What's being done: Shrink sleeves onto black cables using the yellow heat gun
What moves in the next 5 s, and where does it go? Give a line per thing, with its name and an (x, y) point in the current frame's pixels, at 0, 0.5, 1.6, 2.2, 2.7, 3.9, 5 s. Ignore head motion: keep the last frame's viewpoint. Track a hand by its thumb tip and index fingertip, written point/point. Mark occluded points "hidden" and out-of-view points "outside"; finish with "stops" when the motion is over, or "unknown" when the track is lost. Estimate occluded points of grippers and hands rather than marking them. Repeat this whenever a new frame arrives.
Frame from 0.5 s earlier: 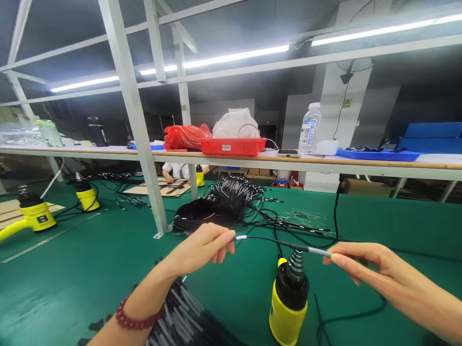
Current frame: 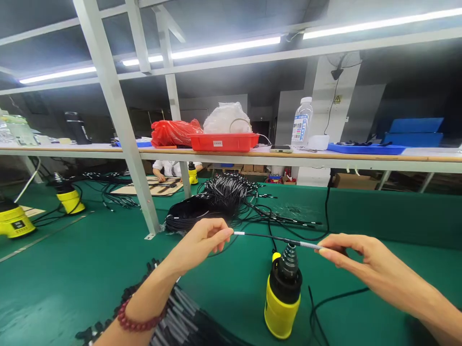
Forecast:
black cable with grey and white sleeves: (300, 244) (302, 244) (308, 244) (313, 246) (313, 245) (327, 239) outside
left hand: (235, 228)/(227, 244) (238, 230)/(230, 242) (241, 227)/(233, 245) (244, 236)/(241, 239) (244, 229)/(239, 241) (220, 212)/(226, 215) outside
right hand: (317, 249)/(318, 258) (319, 249)/(326, 263) (325, 247)/(330, 263) (327, 253)/(339, 263) (331, 253)/(340, 264) (338, 248)/(335, 276) unknown

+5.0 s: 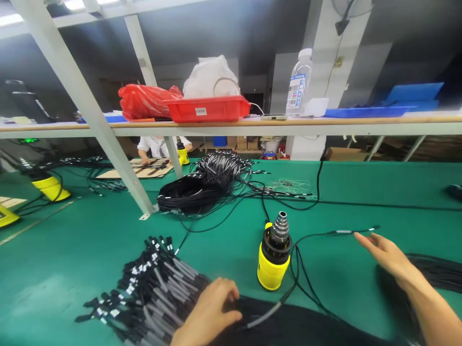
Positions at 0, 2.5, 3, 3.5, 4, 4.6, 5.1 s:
black cable with grey and white sleeves: (266, 315) (264, 284) (267, 287) (267, 252) (264, 213) (263, 209) (264, 209)
left hand: (235, 317)/(237, 302) (234, 283)/(238, 299) (237, 286)/(230, 305) (239, 248)/(241, 263) (244, 210)/(241, 225) (246, 206)/(241, 218) (247, 207)/(242, 216)

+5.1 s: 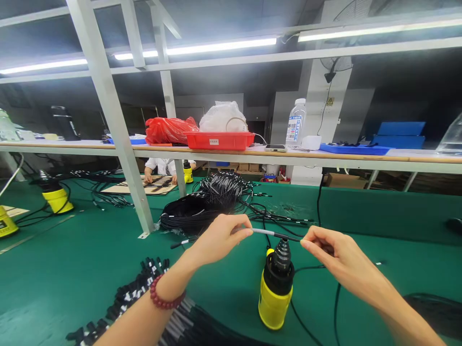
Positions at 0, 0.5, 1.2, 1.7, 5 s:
right hand: (300, 238)/(312, 256) (301, 238)/(301, 254) (298, 238)/(303, 254) (297, 239)/(301, 249) unknown

